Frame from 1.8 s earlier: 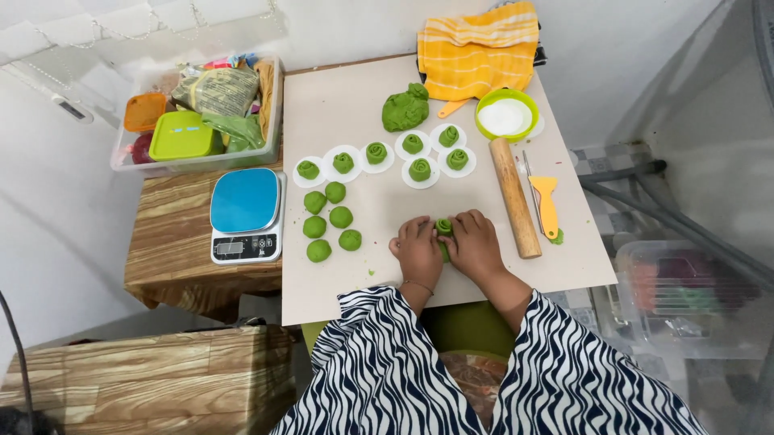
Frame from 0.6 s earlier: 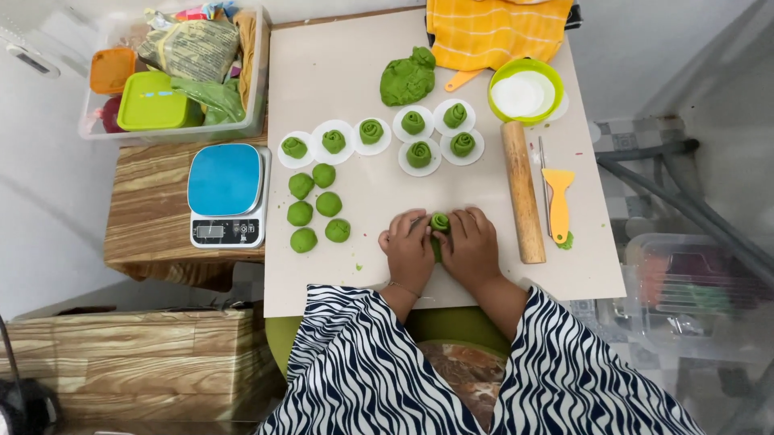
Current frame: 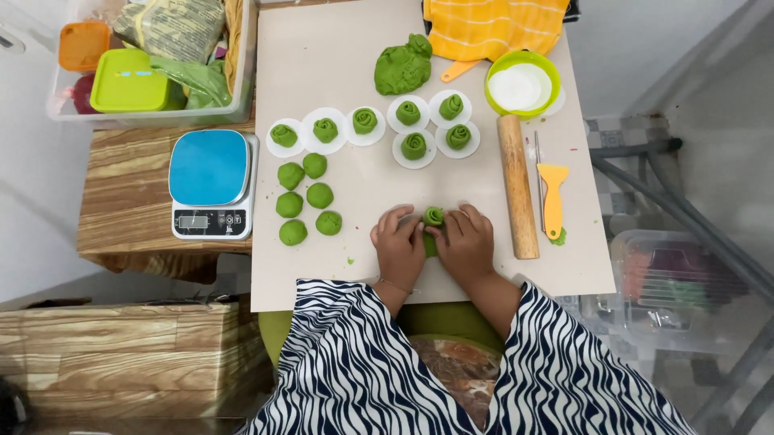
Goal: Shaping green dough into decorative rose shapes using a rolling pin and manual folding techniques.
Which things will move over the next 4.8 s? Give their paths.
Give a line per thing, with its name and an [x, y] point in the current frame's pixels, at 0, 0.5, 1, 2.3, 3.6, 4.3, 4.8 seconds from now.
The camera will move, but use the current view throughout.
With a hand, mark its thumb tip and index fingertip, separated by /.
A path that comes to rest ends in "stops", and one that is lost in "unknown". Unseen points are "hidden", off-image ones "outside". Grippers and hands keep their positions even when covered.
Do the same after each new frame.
flat green dough petal: [429, 244] [429, 244] [429, 244] [426, 244] [434, 230] [429, 222] hidden
left hand: [419, 225]/[421, 220] [402, 226]/[407, 212] [396, 249]/[397, 241] [418, 240]/[410, 237] [428, 233]/[423, 229] [422, 226]/[421, 212] [414, 218]/[421, 211]
right hand: [433, 227]/[445, 215] [448, 217]/[451, 208] [464, 213]/[457, 213] [451, 251]/[451, 234] [455, 215]/[448, 207] [446, 206]/[444, 196] [438, 214]/[438, 201]

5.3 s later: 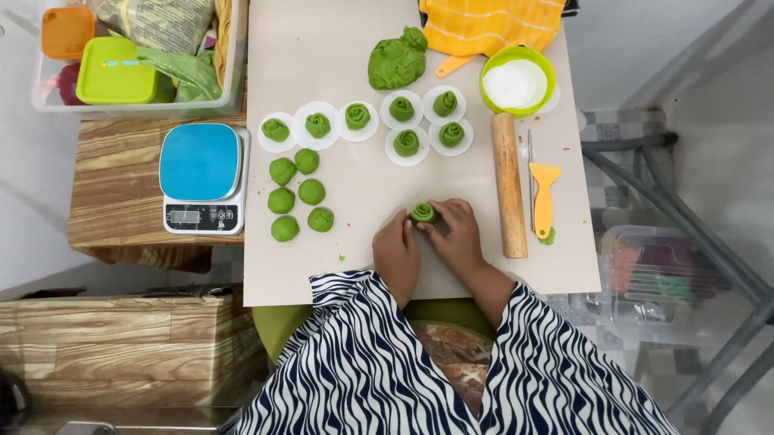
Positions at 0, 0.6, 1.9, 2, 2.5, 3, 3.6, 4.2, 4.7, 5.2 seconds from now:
left hand: [409, 221]/[406, 211] [411, 232]/[417, 201] [418, 234]/[414, 199] [417, 233]/[418, 199] [417, 231]/[417, 200] [416, 228]/[418, 203] [418, 228]/[420, 204] [417, 228]/[419, 204] [419, 228]/[418, 203] [423, 230]/[418, 203]

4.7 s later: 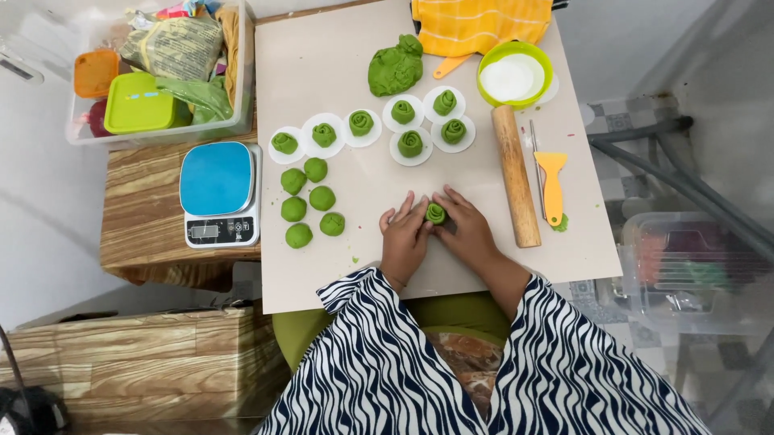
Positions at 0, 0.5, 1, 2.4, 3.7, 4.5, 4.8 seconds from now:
small white paper circle: hidden hidden hidden hidden hidden [522, 66] [440, 142]
large white paper circle: hidden hidden hidden hidden hidden [517, 73] [432, 148]
stack of white paper circles: [512, 77] [512, 77] [512, 77] [512, 77] [512, 77] [520, 54] [477, 67]
left hand: [431, 222]/[427, 198] [434, 224]/[427, 197] [435, 223]/[426, 199] [403, 211]/[403, 191] [492, 167]/[493, 153] [492, 155]/[489, 144] [431, 157]/[404, 133]
right hand: [432, 229]/[436, 196] [433, 228]/[437, 195] [434, 230]/[438, 193] [500, 192]/[496, 189] [535, 71]/[535, 74] [538, 77]/[541, 74] [457, 152]/[462, 146]

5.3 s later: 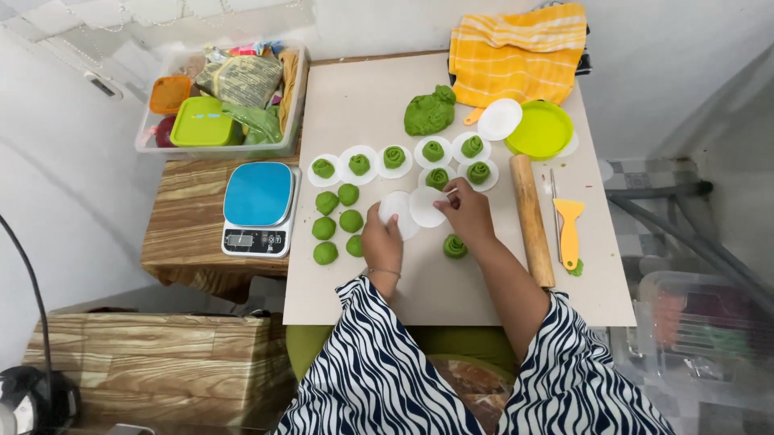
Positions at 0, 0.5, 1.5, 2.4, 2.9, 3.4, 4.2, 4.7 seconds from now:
green dough rose: [455, 247] [455, 247] [455, 247] [456, 242] [445, 237] [443, 237] [439, 203] [446, 206]
yellow plastic scraper: [568, 231] [568, 231] [570, 226] [497, 246] [487, 246] [482, 245] [474, 212] [490, 212]
small white paper circle: [427, 207] [441, 218] [445, 213] stops
left hand: [393, 215]/[379, 204] [416, 237]/[408, 219] [441, 267]/[438, 239] [465, 250]/[451, 227] [454, 245]/[443, 227] [453, 248]/[437, 226] [450, 214]/[432, 194] [456, 224]/[436, 195]
right hand: [437, 203]/[445, 193] [450, 214]/[449, 212] [559, 241]/[580, 244] [518, 237]/[515, 238] [511, 237]/[506, 238] [503, 238]/[501, 239] [491, 205]/[490, 206] [491, 217]/[495, 217]

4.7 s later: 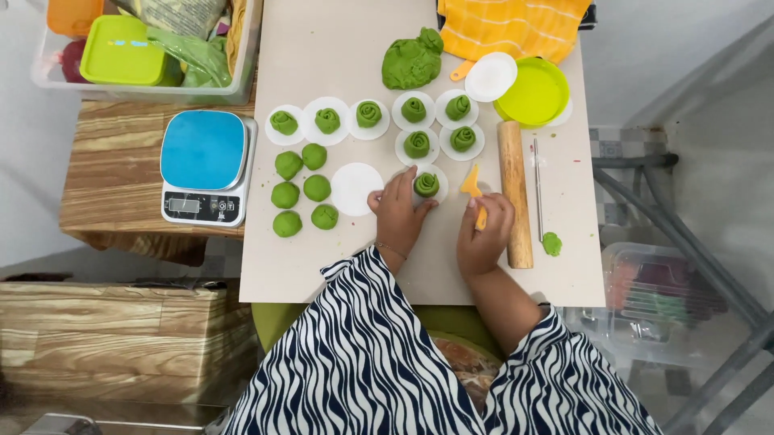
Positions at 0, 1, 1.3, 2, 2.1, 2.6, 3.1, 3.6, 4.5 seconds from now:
green dough rose: [426, 184] [427, 196] [426, 195] [370, 166] stops
yellow plastic scraper: [475, 196] [477, 232] stops
small white paper circle: [427, 185] [427, 185] [427, 185] [404, 200] [399, 197] [386, 192] [373, 173] [369, 164] [369, 164]
large white paper circle: [357, 190] [357, 190] [357, 190] [362, 229] [361, 228] [353, 220] [357, 218] [360, 217] [378, 218]
left hand: [434, 200]/[413, 166] [425, 209]/[421, 178] [424, 207]/[419, 177] [395, 245]/[388, 235] [396, 245]/[388, 229] [395, 243]/[375, 209] [394, 239]/[379, 212] [392, 240]/[380, 213] [398, 244]/[397, 218]
right hand: [475, 200]/[479, 200] [451, 216]/[439, 191] [443, 218]/[437, 190] [432, 225]/[423, 194] [426, 230]/[422, 195] [410, 221]/[409, 196] [401, 218]/[387, 197] [380, 216]/[382, 190] [400, 214]/[402, 199]

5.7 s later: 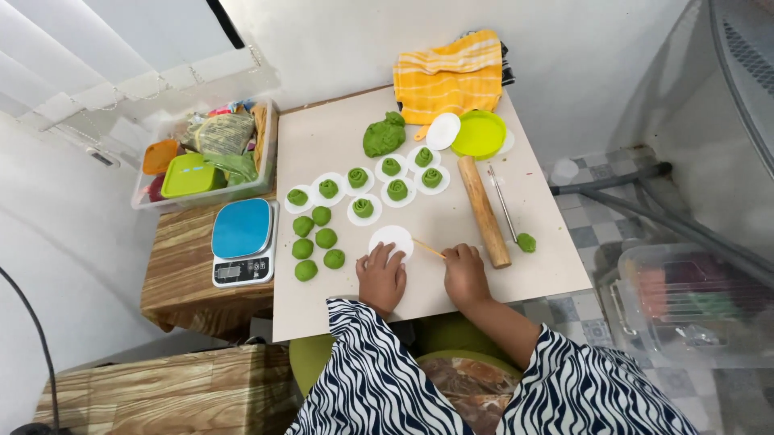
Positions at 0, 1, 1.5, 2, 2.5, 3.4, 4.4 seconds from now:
yellow plastic scraper: [432, 249] [518, 191] stops
large white paper circle: [391, 243] [393, 244] [408, 247] [400, 235] [398, 232] [395, 233] [386, 236]
left hand: [401, 266]/[404, 255] [399, 269]/[407, 260] [412, 267]/[422, 256] [403, 259]/[413, 247] [408, 255]/[409, 245] [399, 253]/[400, 235] [365, 259]/[351, 243]
right hand: [451, 261]/[446, 256] [526, 209]/[525, 200] [454, 242]/[448, 232] [417, 249]/[412, 237] [414, 244]/[407, 229] [413, 248]/[405, 228] [382, 302]/[372, 284]

